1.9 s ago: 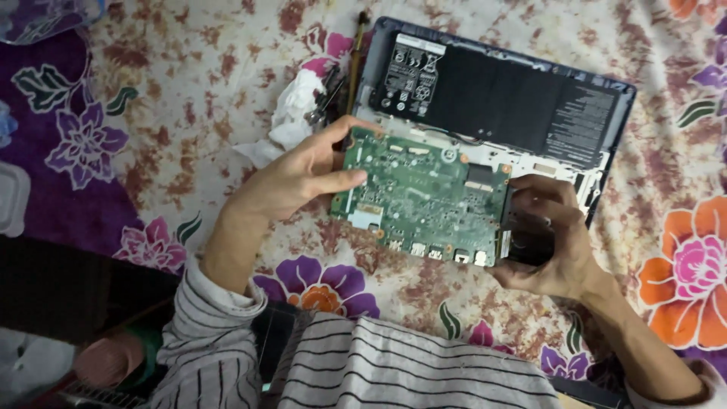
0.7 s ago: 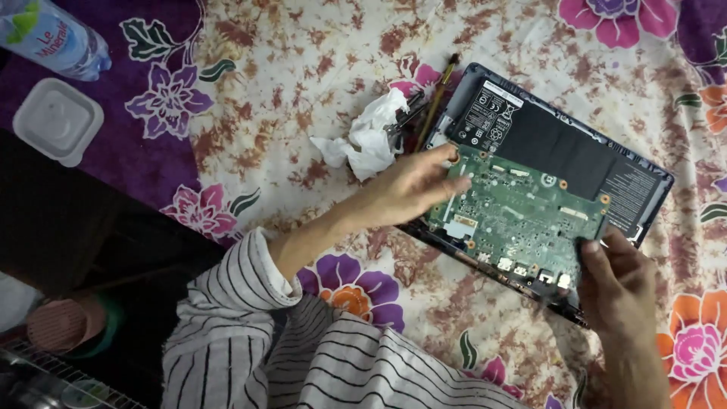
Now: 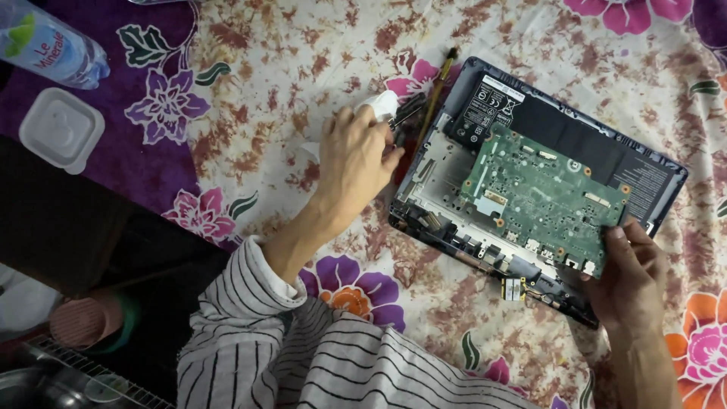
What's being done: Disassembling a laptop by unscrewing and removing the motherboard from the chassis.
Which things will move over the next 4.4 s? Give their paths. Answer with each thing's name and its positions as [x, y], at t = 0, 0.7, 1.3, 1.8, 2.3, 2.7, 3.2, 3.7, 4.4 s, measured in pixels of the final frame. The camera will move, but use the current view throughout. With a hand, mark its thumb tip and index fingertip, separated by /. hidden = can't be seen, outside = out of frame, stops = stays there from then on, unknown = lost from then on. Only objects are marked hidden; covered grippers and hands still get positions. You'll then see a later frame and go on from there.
green laptop motherboard: [545, 202] [536, 205] [533, 208] [535, 208] [531, 208] [535, 208] stops
small black brush: [403, 119] [458, 150] [443, 133] [424, 124] [436, 138] [399, 118] [407, 138] [358, 93] [481, 163]
crumpled white tissue: [369, 114] [413, 122] [433, 122] [450, 134] [435, 125] [412, 138] [418, 131] [385, 98] [366, 91]
left hand: [400, 153]/[381, 138] [456, 161]/[446, 154] [453, 140]/[442, 127] [418, 133]/[431, 120] [435, 149]/[441, 139] [402, 127]/[397, 112] [431, 163]/[408, 130] [366, 116]/[356, 87] [498, 167]/[518, 156]
right hand: [605, 231]/[602, 227] [608, 233]/[611, 232] [607, 237]/[614, 227] [607, 239]/[614, 232] [604, 239]/[610, 228] [604, 238]/[612, 234] [610, 237]/[613, 234] [607, 239]/[614, 233] [617, 239]/[618, 225]

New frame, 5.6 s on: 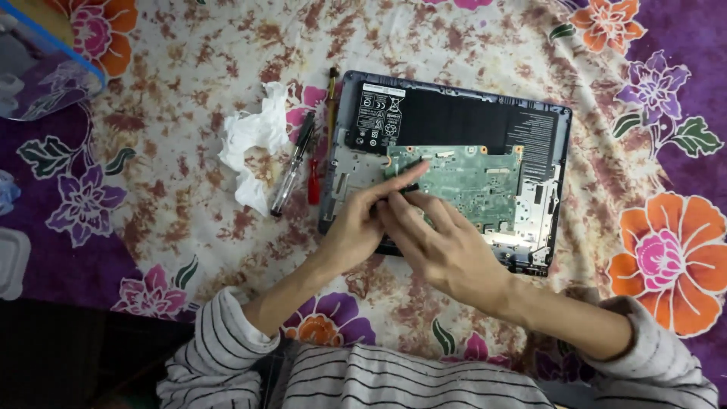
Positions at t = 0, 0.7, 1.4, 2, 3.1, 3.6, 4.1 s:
small black brush: [400, 193] [405, 196] [410, 199] [409, 204] [426, 201] [412, 225] [431, 221]
left hand: [406, 214]/[425, 168] [402, 217]/[399, 148] [389, 210]/[391, 159] [388, 205]/[384, 152] [385, 206]/[375, 147] [390, 209]/[398, 172] [391, 219]/[397, 168]
right hand: [406, 226]/[383, 207] [429, 200]/[407, 185] [421, 211]/[429, 199] [431, 220]/[422, 211] [442, 216]/[436, 211] [423, 250]/[421, 251] [432, 257]/[431, 254]

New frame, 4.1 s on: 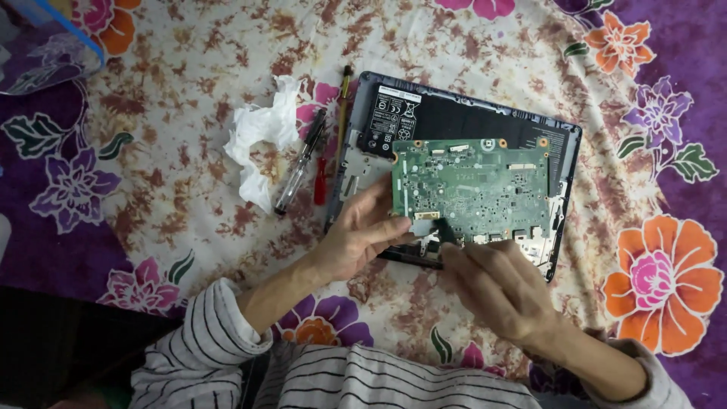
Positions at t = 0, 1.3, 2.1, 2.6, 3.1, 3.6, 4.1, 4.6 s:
small black brush: [445, 232] [450, 225] [444, 222] [420, 218] [417, 236] [427, 238] [418, 231] [438, 236]
left hand: [404, 226]/[410, 174] [399, 225]/[412, 172] [393, 218]/[408, 170] stops
right hand: [444, 268]/[443, 265] [476, 246]/[469, 232] [471, 238]/[464, 228] [447, 238]/[439, 233] [449, 254]/[431, 251] [459, 260]/[445, 258] [433, 261]/[431, 257] [435, 274]/[446, 262]

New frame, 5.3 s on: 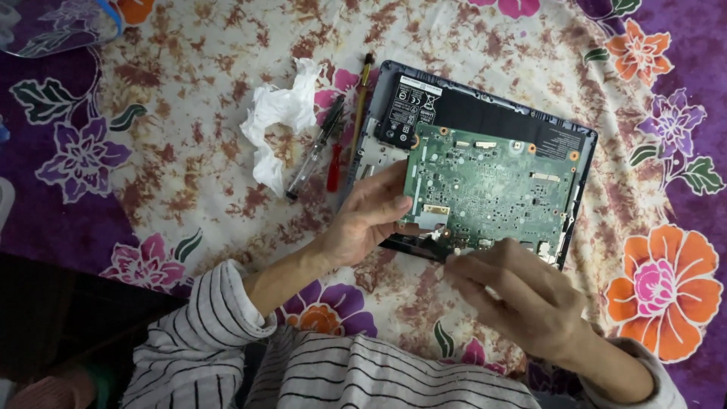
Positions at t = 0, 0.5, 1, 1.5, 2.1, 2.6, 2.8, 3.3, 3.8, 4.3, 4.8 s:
green laptop motherboard: [490, 190] [493, 189] [492, 188] [491, 190] [502, 185] [497, 175] [492, 171] [484, 164] stops
small black brush: [437, 249] [422, 247] [455, 229] [480, 232] [475, 242] [488, 235] [476, 246] [522, 222] [511, 235] [491, 233] [501, 229]
left hand: [409, 206]/[427, 162] [411, 206]/[431, 166] [410, 208]/[427, 161] [408, 208]/[423, 160] [422, 222]/[419, 167] [419, 217]/[411, 166] [416, 217]/[403, 163] [422, 230]/[405, 164] [431, 228]/[412, 157] [420, 225]/[402, 153] [422, 223]/[402, 151]
right hand: [456, 282]/[461, 272] [431, 274]/[431, 266] [475, 254]/[473, 257] [502, 257]/[496, 262] [478, 264]/[483, 262] [495, 256]/[493, 265] [493, 266]/[491, 266] [528, 239]/[533, 236] [513, 249]/[515, 248] [500, 259]/[500, 249] [508, 255]/[508, 247]

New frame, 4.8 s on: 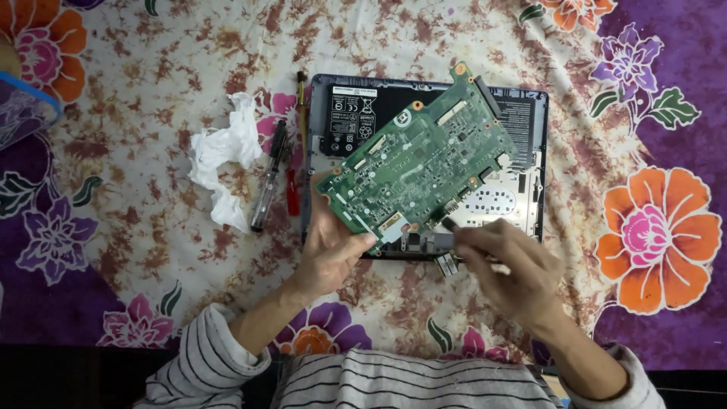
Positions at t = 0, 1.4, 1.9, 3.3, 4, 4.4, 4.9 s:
green laptop motherboard: [421, 162] [427, 168] [426, 169] [441, 179] stops
small black brush: [449, 224] [455, 235] [458, 232] [449, 247] [468, 229] [451, 249] [471, 231]
left hand: [371, 235]/[336, 168] [374, 236]/[345, 160] [376, 235]/[343, 161] [370, 232]/[363, 166] stops
right hand: [461, 248]/[459, 241] [466, 258]/[471, 256] [479, 255]/[483, 254] [456, 264]/[463, 272] [481, 247]/[483, 249] [458, 265]/[435, 231] [489, 253]/[485, 263]

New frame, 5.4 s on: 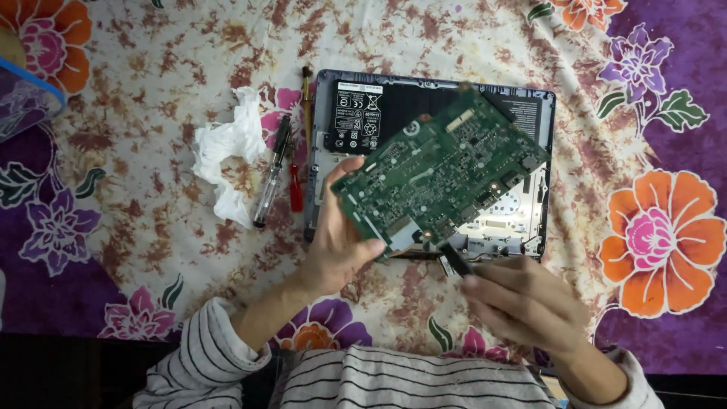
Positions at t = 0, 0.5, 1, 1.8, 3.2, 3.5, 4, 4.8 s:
small black brush: [456, 260] [441, 245] [467, 225] [506, 238] [492, 223] [516, 243] [533, 229] [505, 206]
left hand: [385, 243]/[358, 161] [393, 259]/[359, 183] [391, 262]/[356, 186] [394, 264]/[361, 191] [393, 263]/[358, 191] [389, 251]/[350, 183] [388, 245]/[354, 180] [388, 245]/[352, 177]
right hand: [465, 291]/[471, 283] [461, 276]/[466, 278] [480, 258]/[484, 258] [499, 239]/[515, 240] [509, 238]/[525, 227] [504, 239]/[510, 247] [524, 219]/[534, 227] [512, 226]/[514, 234]

